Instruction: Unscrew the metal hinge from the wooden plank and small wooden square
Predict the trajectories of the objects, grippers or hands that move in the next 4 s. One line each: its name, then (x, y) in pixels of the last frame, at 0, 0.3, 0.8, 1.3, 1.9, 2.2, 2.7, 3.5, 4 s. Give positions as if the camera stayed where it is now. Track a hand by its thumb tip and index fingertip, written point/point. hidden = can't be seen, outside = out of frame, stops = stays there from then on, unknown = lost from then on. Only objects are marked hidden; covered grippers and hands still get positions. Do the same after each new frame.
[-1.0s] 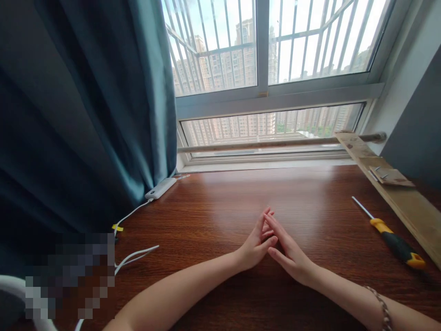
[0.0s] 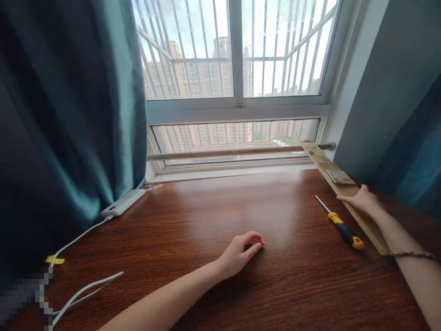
long wooden plank: (344, 189) (344, 188) (284, 191) (275, 204) (279, 206) stops
small wooden square: (340, 177) (339, 173) (278, 177) (265, 185) (271, 184) (270, 182) (246, 183) stops
yellow and black screwdriver: (341, 226) (341, 226) (341, 226) (341, 226) (341, 226) (341, 226) (341, 226) (341, 226) (335, 217)
small metal hinge: (331, 177) (330, 172) (272, 175) (260, 184) stops
left hand: (263, 246)/(265, 244) (263, 246)/(265, 244) (263, 248)/(266, 246) (263, 249)/(265, 246) (264, 191)/(261, 178) (268, 196)/(261, 182) (256, 195)/(255, 184) (256, 193)/(256, 190) (254, 187)/(253, 186)

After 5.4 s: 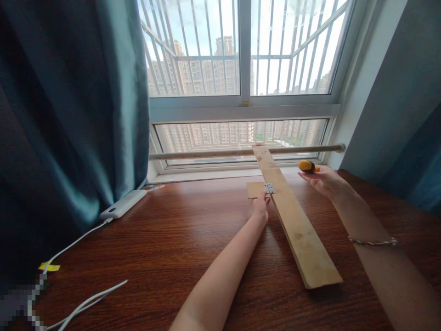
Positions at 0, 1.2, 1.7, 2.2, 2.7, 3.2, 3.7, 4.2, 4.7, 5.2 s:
yellow and black screwdriver: (308, 167) (308, 160) (299, 163) (293, 167) (286, 167) (288, 165) (285, 166) (284, 167) (289, 167) (284, 167)
right hand: (301, 174)/(308, 167) (289, 164)/(293, 162) (281, 167)/(287, 166) (277, 166)/(283, 171) (276, 171)/(280, 166) (277, 166)/(285, 165) (276, 166)/(286, 166) (275, 169)/(281, 164) (278, 164)/(288, 164) (276, 165)/(291, 164)

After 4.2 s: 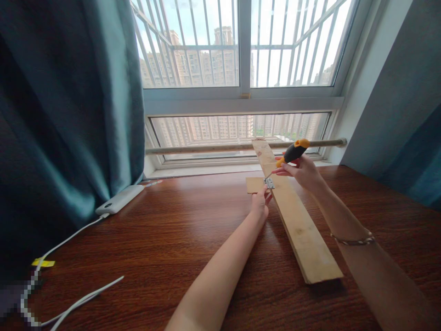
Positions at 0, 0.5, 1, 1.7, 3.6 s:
yellow and black screwdriver: (289, 155) (295, 156) (289, 157) (289, 156) (298, 157)
right hand: (276, 163)/(282, 158) (279, 157)/(289, 158) (276, 158)/(292, 158) (276, 161)/(288, 157) (287, 155)/(299, 155)

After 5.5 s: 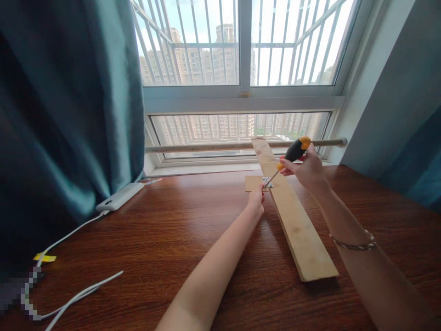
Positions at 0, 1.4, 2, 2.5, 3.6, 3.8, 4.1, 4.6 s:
right hand: (277, 158)/(293, 151) (277, 157)/(292, 160) (277, 159)/(289, 147) (279, 156)/(297, 142) (283, 156)/(294, 148) stops

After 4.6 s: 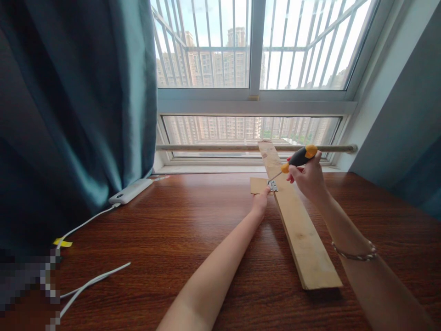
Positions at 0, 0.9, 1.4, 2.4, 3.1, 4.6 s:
right hand: (287, 164)/(302, 154) (289, 162)/(300, 155) (290, 164)/(296, 154) (289, 160)/(306, 147) (290, 158)/(309, 149) (288, 165)/(299, 144)

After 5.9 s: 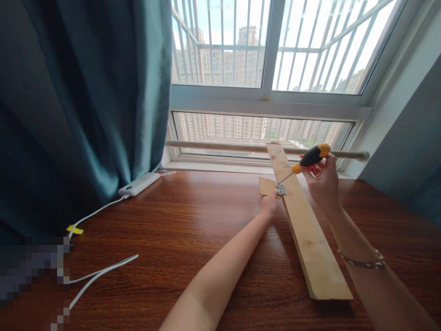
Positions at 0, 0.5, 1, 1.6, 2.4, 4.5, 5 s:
small wooden square: (267, 187) (267, 187) (266, 187) (266, 187) (266, 188) (267, 187) (254, 191)
yellow and black screwdriver: (307, 161) (312, 167) (341, 154) (311, 192) hidden (318, 206) (318, 206)
left hand: (276, 189)/(275, 186) (277, 190)/(275, 186) (277, 190)/(273, 186) (276, 190)/(274, 187) (277, 189)/(277, 186) (278, 189)/(276, 187) (263, 189)/(268, 192)
right hand: (299, 166)/(314, 153) (293, 166)/(320, 163) (323, 155)/(351, 144) (311, 199)/(312, 195) (279, 193)/(281, 192) unknown

